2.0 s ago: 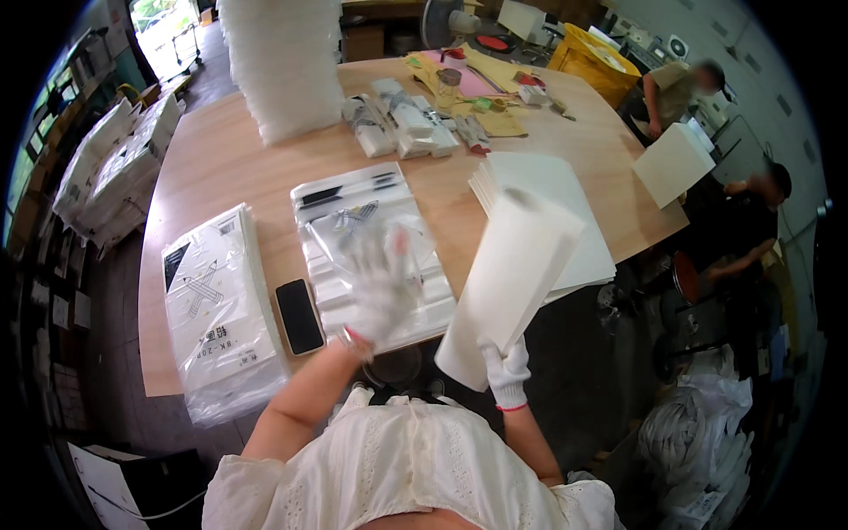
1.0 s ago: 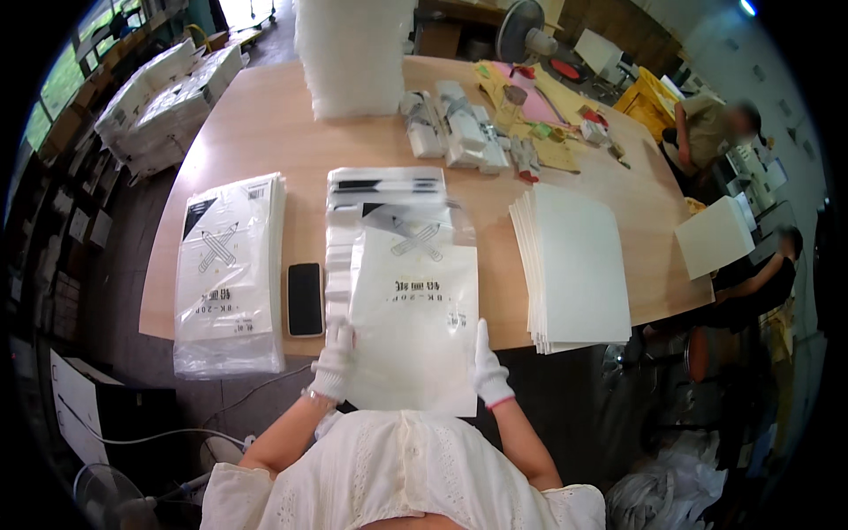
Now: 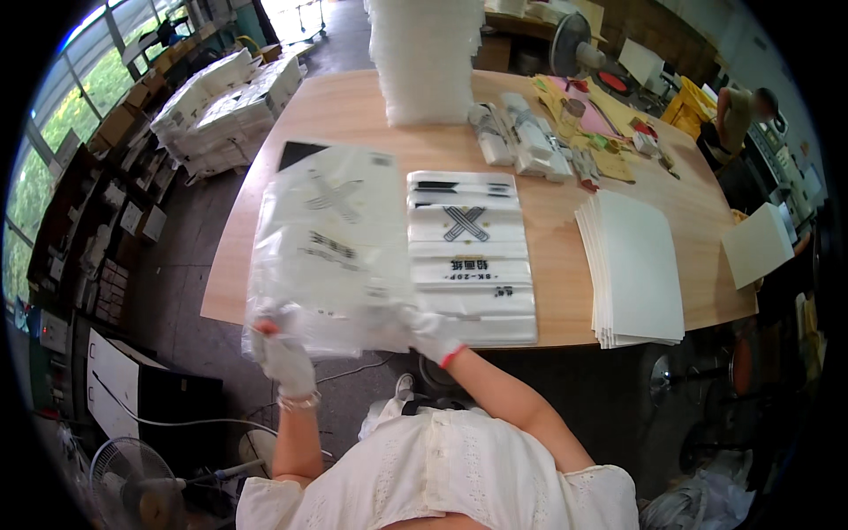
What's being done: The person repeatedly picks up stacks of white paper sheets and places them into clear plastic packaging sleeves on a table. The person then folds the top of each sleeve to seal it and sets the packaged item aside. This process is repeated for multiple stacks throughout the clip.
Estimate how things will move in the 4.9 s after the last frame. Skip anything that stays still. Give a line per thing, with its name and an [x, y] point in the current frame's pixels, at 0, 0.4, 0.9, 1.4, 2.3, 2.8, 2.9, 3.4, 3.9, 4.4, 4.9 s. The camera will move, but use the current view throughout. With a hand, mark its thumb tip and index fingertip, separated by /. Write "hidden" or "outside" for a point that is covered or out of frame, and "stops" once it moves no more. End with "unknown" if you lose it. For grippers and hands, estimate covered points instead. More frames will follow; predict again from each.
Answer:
white paper stack: [334, 232] [303, 254] stops
printed clear plastic sleeve: [331, 245] [302, 265] stops
white paper stack: hidden hidden hidden hidden [645, 254] [648, 258] [648, 260] [597, 322] [540, 302] [481, 310] [494, 318]
printed clear plastic sleeve: [469, 254] [469, 254] [469, 254] [467, 255] [471, 246] [488, 248] [485, 252] [476, 250] [456, 249] [478, 262] [488, 324]
left hand: [270, 330]/[274, 325] [290, 367]/[290, 363] [470, 315]/[464, 309] [462, 317]/[463, 312] [486, 227]/[493, 210] [500, 287]/[513, 267] [521, 316]/[535, 300] [530, 344]/[538, 336] [480, 244]/[471, 211] [491, 332]/[505, 312] [428, 384]/[426, 380]
right hand: [402, 321]/[395, 309] [387, 345]/[384, 345] [512, 375]/[509, 371] [486, 342]/[481, 338] [462, 280]/[468, 268] [607, 327]/[633, 292] [616, 318]/[634, 292] [617, 366]/[604, 358] [539, 372]/[545, 358] [535, 312]/[553, 300] [531, 392]/[547, 363]

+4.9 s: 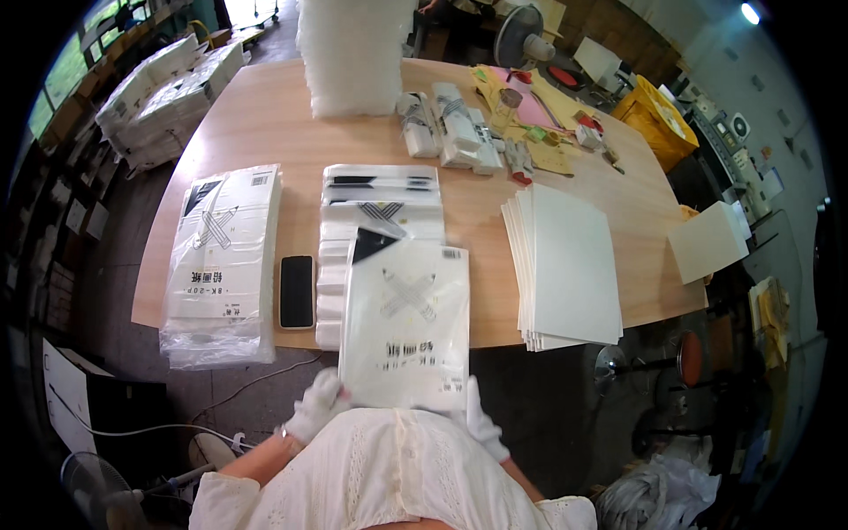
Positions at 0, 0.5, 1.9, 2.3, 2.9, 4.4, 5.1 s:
white paper stack: [407, 322] [411, 321] [223, 253] stops
printed clear plastic sleeve: [407, 326] [410, 330] [221, 265] stops
white paper stack: hidden hidden [572, 264] [572, 264] [572, 264] [426, 320] [422, 320]
printed clear plastic sleeve: [382, 219] [382, 219] [385, 252] [387, 261] [388, 239] [392, 244] [394, 198]
left hand: [346, 387]/[344, 383] [354, 398]/[358, 392] [386, 310]/[382, 309] [352, 247]/[355, 261] [392, 241]/[399, 215] [438, 295]/[445, 269] [387, 364]/[392, 364]
right hand: [454, 396]/[471, 367] [480, 391]/[464, 385] [441, 371]/[438, 367] [397, 302]/[410, 299] [432, 310]/[431, 296] [445, 354]/[451, 354] [474, 316]/[476, 308]

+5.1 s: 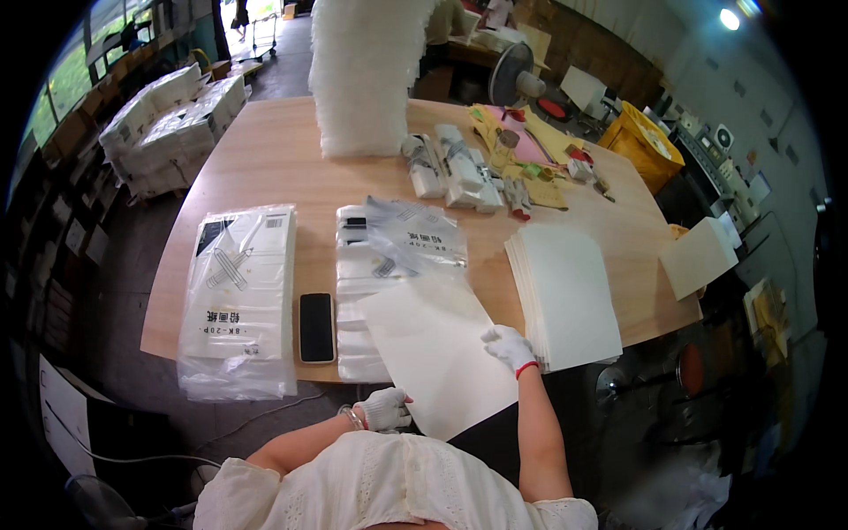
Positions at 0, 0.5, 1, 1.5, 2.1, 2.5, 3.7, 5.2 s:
white paper stack: [437, 352] [425, 329] [442, 351] [490, 345] [430, 344] [429, 352] [235, 287] [242, 288]
printed clear plastic sleeve: [416, 241] [416, 241] [417, 248] [404, 269] [440, 283] [436, 313] [233, 299] [240, 300]
printed clear plastic sleeve: hidden hidden hidden hidden hidden [377, 243] [377, 243] [399, 286]
left hand: [405, 395]/[409, 395] [428, 369]/[434, 351] [432, 246]/[431, 245] [438, 261]/[450, 249] [440, 346]/[452, 336] [375, 331]/[379, 335] [184, 354]/[185, 347] [380, 280]/[381, 280]
right hand: [486, 347]/[487, 340] [439, 371]/[455, 364] [452, 379]/[467, 373] [506, 400]/[508, 400] [478, 331]/[498, 314] [479, 359]/[496, 331] [294, 363]/[284, 358] [437, 326]/[445, 321]

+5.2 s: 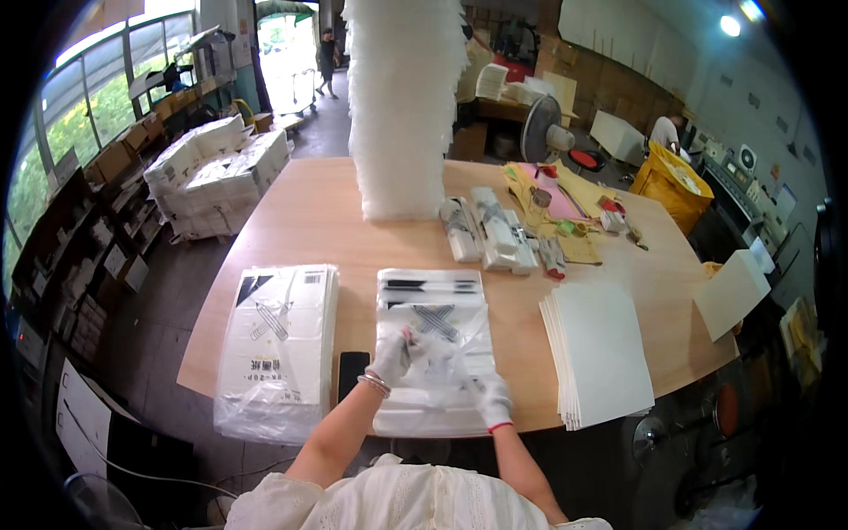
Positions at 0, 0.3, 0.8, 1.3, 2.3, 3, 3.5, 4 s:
white paper stack: [603, 348] [603, 348] [607, 353] [574, 398] [471, 406] [456, 417] [465, 393] [346, 339]
printed clear plastic sleeve: [435, 347] [439, 344] [455, 354] [443, 362] [467, 357] [455, 376] [459, 399] [345, 349]
left hand: [416, 342]/[417, 342] [454, 341]/[461, 329] [451, 373]/[455, 349] [525, 427]/[530, 422] [488, 422]/[494, 409] [389, 414]/[395, 416] [388, 465]/[392, 460] [280, 431]/[283, 434]
right hand: [470, 386]/[478, 381] [439, 363]/[445, 352] [572, 426]/[596, 393] [544, 459]/[548, 448] [497, 420]/[514, 409] [501, 437]/[518, 407] [506, 485]/[505, 468] [405, 416]/[399, 402]

